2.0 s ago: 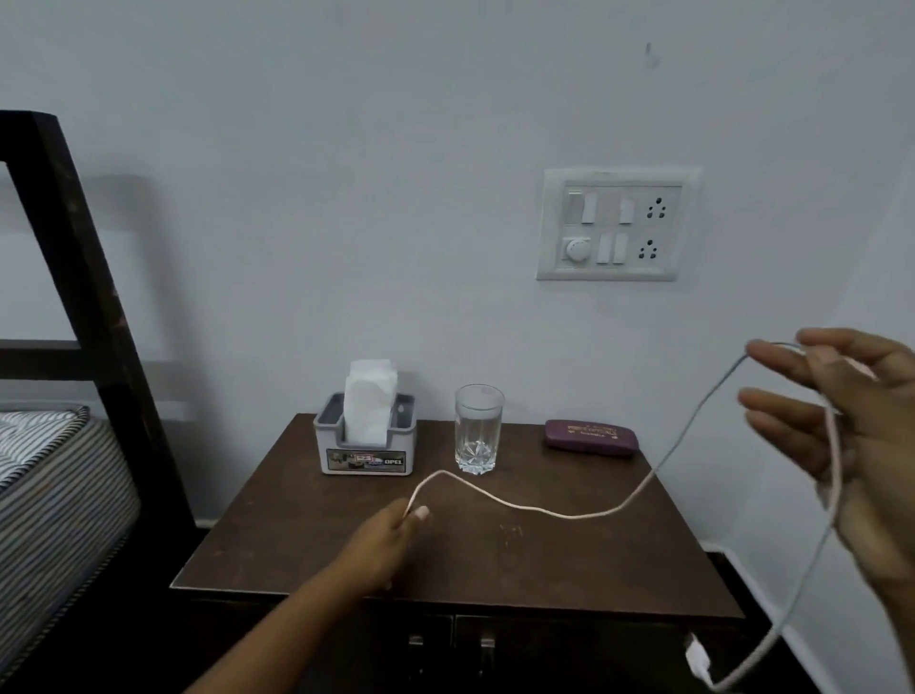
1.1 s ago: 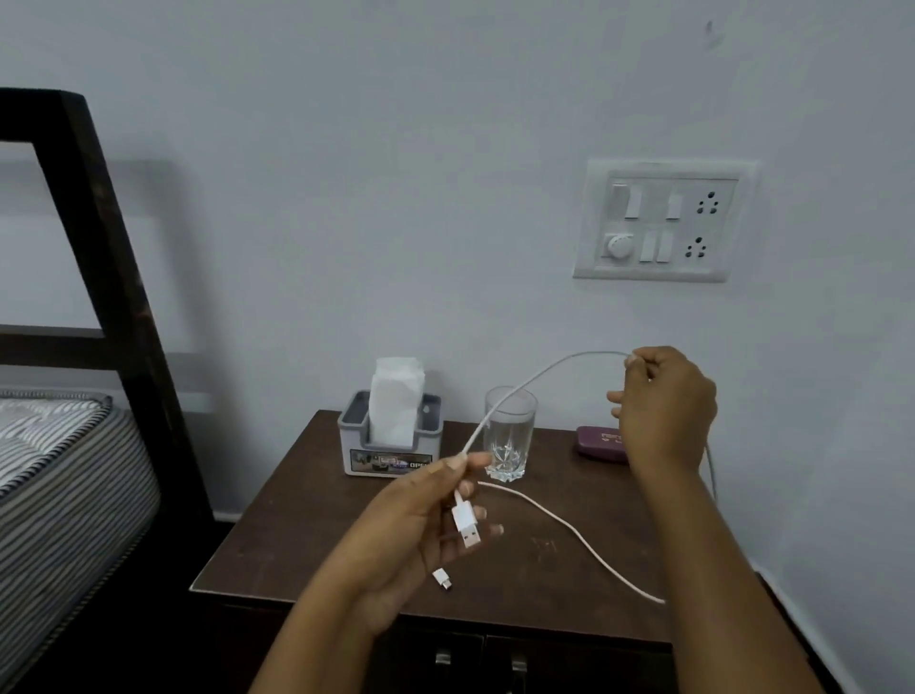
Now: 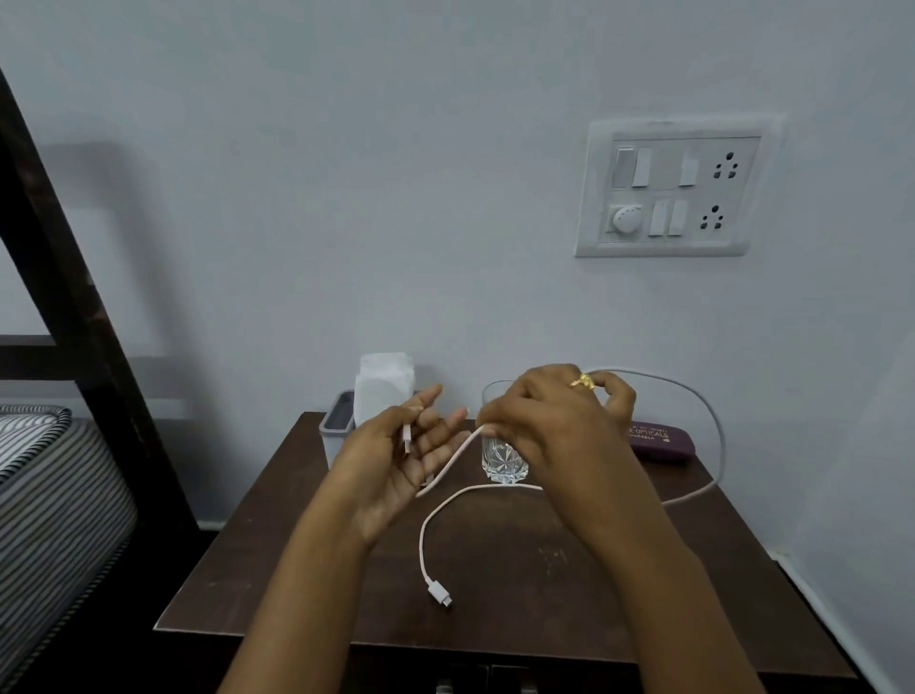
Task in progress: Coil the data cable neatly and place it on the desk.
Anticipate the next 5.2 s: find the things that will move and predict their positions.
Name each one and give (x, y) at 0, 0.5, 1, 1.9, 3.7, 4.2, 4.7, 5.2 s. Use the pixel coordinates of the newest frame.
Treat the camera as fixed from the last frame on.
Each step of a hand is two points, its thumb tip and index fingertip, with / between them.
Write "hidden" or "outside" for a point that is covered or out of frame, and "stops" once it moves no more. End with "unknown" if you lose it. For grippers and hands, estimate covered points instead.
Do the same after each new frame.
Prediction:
white USB data cable: (701, 399) (678, 447) (519, 503) (508, 493) (523, 470) (518, 528) (449, 534) (450, 433)
left hand: (427, 410)/(452, 390) (506, 428)/(500, 460) (468, 405)/(494, 434) (457, 408)/(476, 433) (512, 431)/(529, 421) (529, 441)/(503, 372) (496, 464)/(488, 359) (428, 380)/(438, 366)
right hand: (482, 428)/(477, 426) (510, 403)/(493, 401) (513, 417)/(492, 402) (524, 412)/(515, 402) (574, 403)/(560, 387) unknown

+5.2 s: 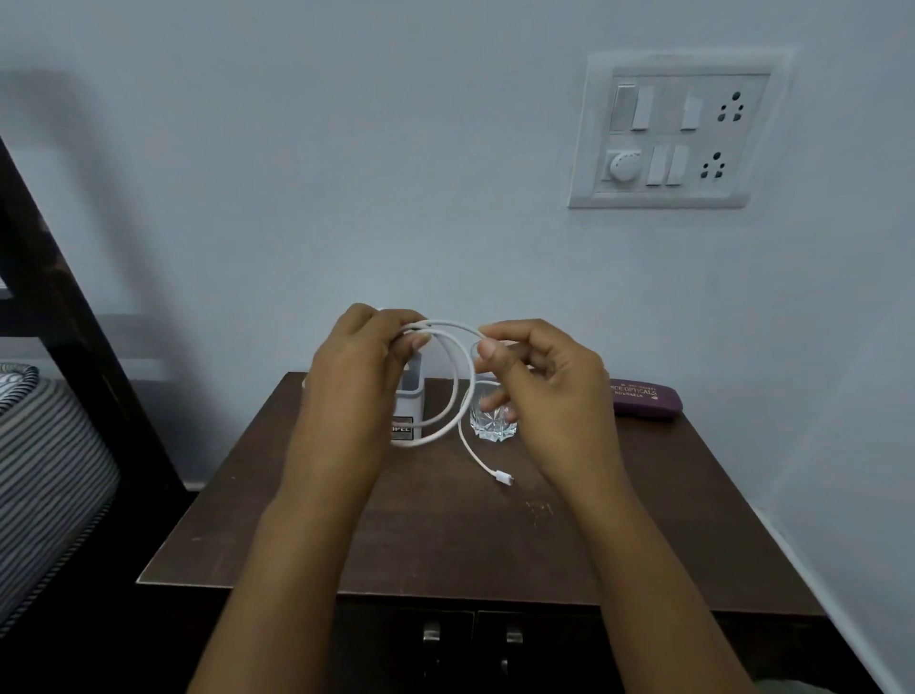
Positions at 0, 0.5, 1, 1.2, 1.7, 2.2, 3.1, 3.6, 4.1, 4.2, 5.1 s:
white USB data cable: (436, 384) (434, 365) (479, 399) (475, 387) (460, 351) (479, 365) (421, 369) (475, 413) (481, 446) (485, 446) (481, 416)
left hand: (413, 328)/(423, 314) (392, 311)/(407, 310) (445, 335)/(480, 373) (428, 322)/(457, 358) (403, 336)/(439, 355) (482, 368)/(511, 397) (387, 333)/(321, 285) (445, 363)/(459, 369) (482, 395)/(491, 399) (482, 388)/(492, 398) (455, 351)/(469, 386)
right hand: (485, 340)/(478, 334) (453, 343)/(454, 312) (494, 351)/(480, 334) (501, 343)/(479, 326) (509, 320)/(483, 321) (519, 333)/(486, 303) (473, 379)/(457, 367) (486, 351)/(491, 297) (573, 371)/(523, 384) (524, 393)/(501, 387) (508, 362)/(485, 366)

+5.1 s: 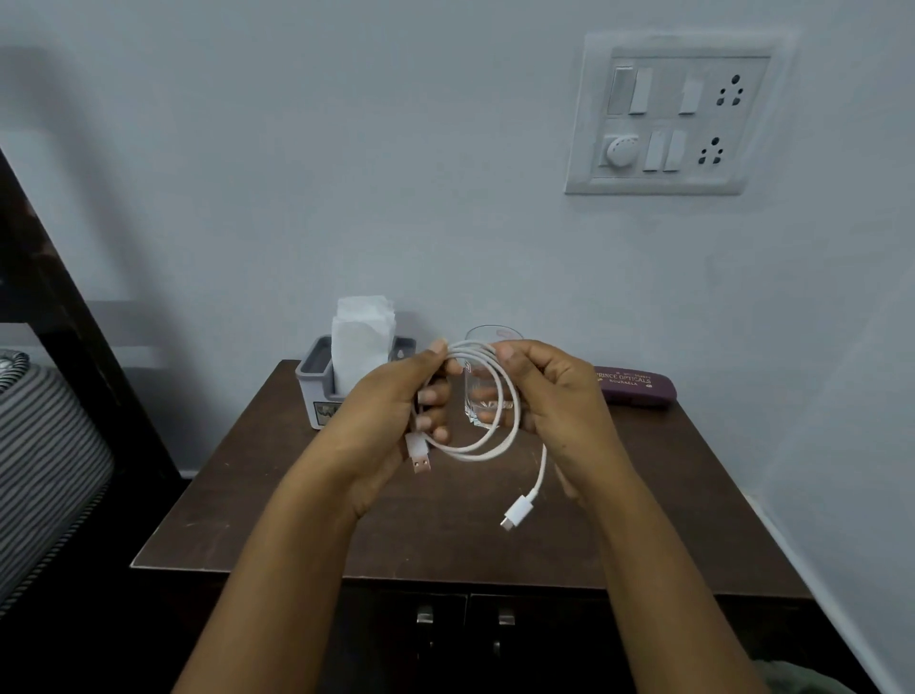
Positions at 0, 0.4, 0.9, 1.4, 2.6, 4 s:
white USB data cable: (473, 401) (481, 410) (484, 375) (482, 375) (540, 368) (515, 385)
left hand: (447, 335)/(461, 370) (462, 344)/(492, 376) (444, 339)/(481, 333) (446, 330)/(484, 347) (462, 369)/(461, 390) (468, 340)/(508, 361)
right hand: (501, 347)/(478, 351) (525, 334)/(508, 347) (528, 320)/(490, 317) (518, 323)/(495, 324) (587, 313)/(566, 309) (552, 326)/(520, 320)

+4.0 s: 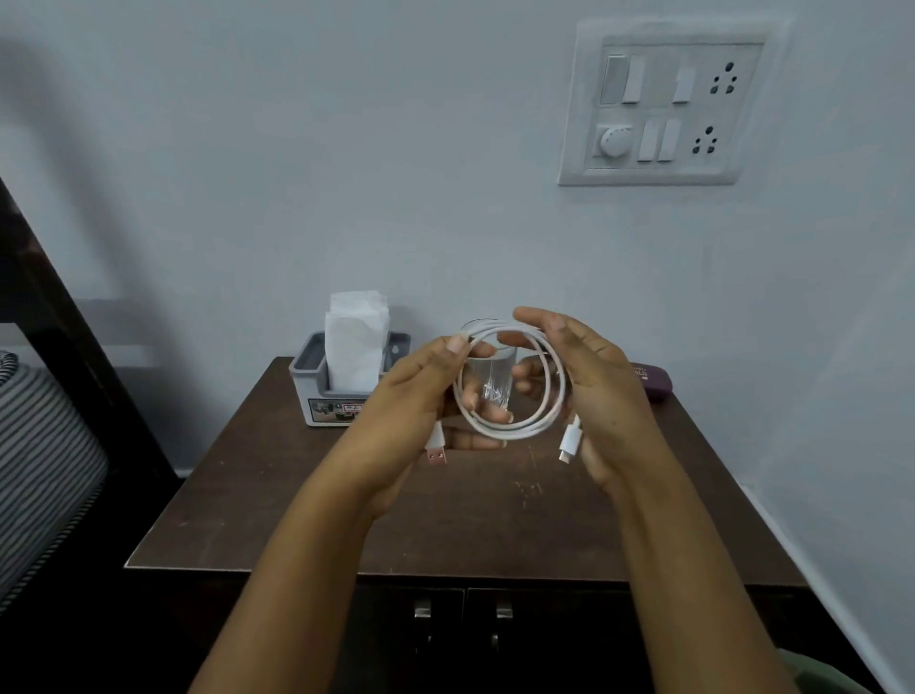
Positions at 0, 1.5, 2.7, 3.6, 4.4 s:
white USB data cable: (509, 379) (477, 397) (483, 379) (498, 378) (482, 383)
left hand: (462, 334)/(502, 354) (439, 345)/(468, 379) (431, 338)/(471, 342) (473, 353)/(454, 326) (466, 365)/(465, 360)
right hand: (546, 319)/(513, 313) (573, 322)/(561, 317) (503, 322)/(480, 322) (520, 318)/(491, 326) (498, 326)/(472, 329)

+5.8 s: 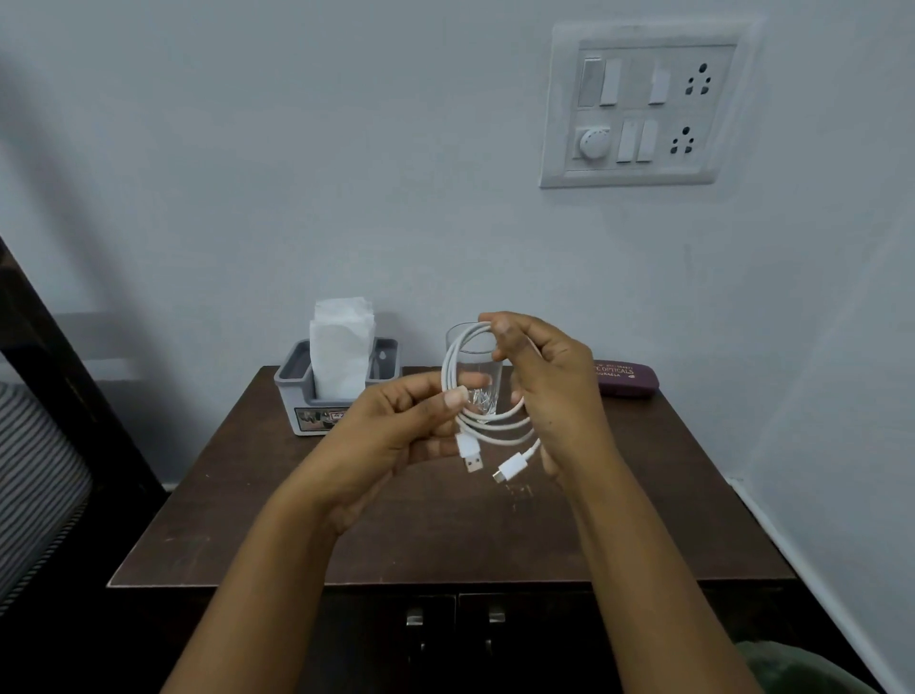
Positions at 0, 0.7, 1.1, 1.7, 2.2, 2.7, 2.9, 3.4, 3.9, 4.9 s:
white USB data cable: (489, 385) (439, 353) (446, 342) (469, 364) (462, 359) (453, 355) (456, 355) (409, 351) (448, 366) (437, 364)
left hand: (466, 395)/(493, 381) (419, 363)/(429, 374) (440, 367)/(453, 376) (435, 383)/(452, 379) (436, 380)/(454, 374) (433, 371)/(447, 373) (437, 362)/(444, 377) (394, 365)/(407, 376) (454, 393)/(466, 386) (421, 373)/(432, 368)
right hand: (495, 317)/(479, 314) (500, 369)/(494, 373) (489, 341)/(484, 341) (532, 352)/(528, 351) (504, 364)/(516, 352) (518, 330)/(472, 349) (464, 362)/(469, 354) (451, 399)/(450, 360) (484, 356)/(480, 345) (460, 406)/(460, 357)

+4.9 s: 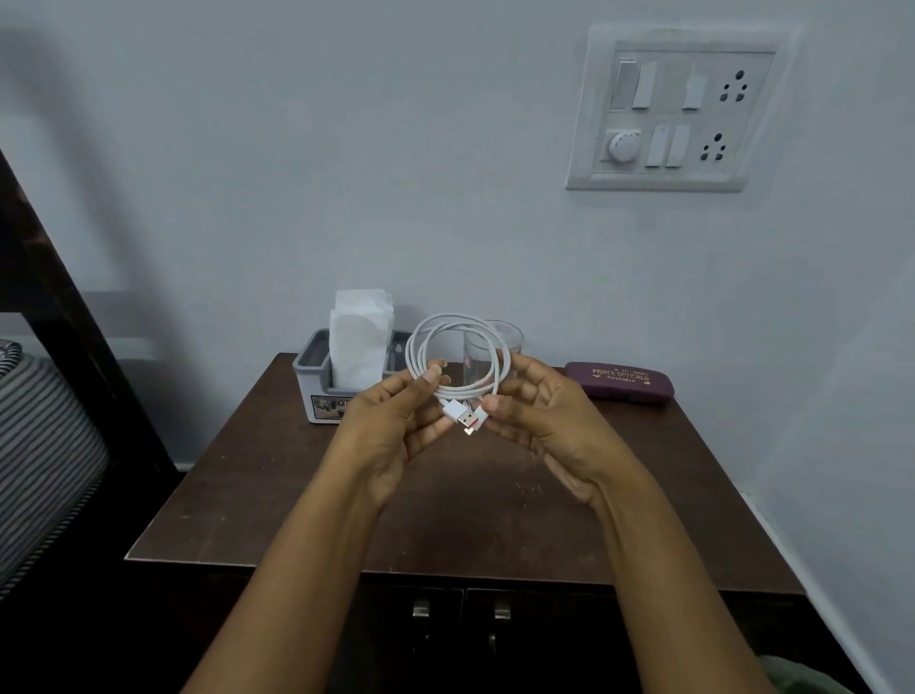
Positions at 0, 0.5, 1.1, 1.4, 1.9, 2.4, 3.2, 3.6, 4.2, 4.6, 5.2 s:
white USB data cable: (457, 359) (461, 352) (459, 357) (457, 368) (368, 439) (336, 478) (341, 481) (331, 480) stops
grey tissue holder with tissues: (355, 376) (355, 376) (355, 376) (355, 376) (355, 376) (355, 376) (355, 376) (355, 376) (357, 371) (373, 362) (373, 362)
left hand: (442, 367)/(453, 362) (447, 371)/(458, 368) (434, 368)/(447, 368) (431, 383)/(446, 371) (343, 416)/(336, 406) (308, 472)/(304, 459) (335, 536)/(305, 484) (333, 513)/(280, 440) (281, 367)/(315, 387) (301, 357)/(332, 378) (339, 522)/(296, 448)
right hand: (479, 402)/(480, 353) (475, 392)/(496, 335) (482, 379)/(489, 363) (482, 385)/(491, 366) (391, 440)/(389, 430) (348, 467)/(368, 459) (379, 489)/(373, 470) (376, 491)/(378, 458) (414, 421)/(405, 380) (422, 413)/(421, 376) (372, 500)/(365, 454)

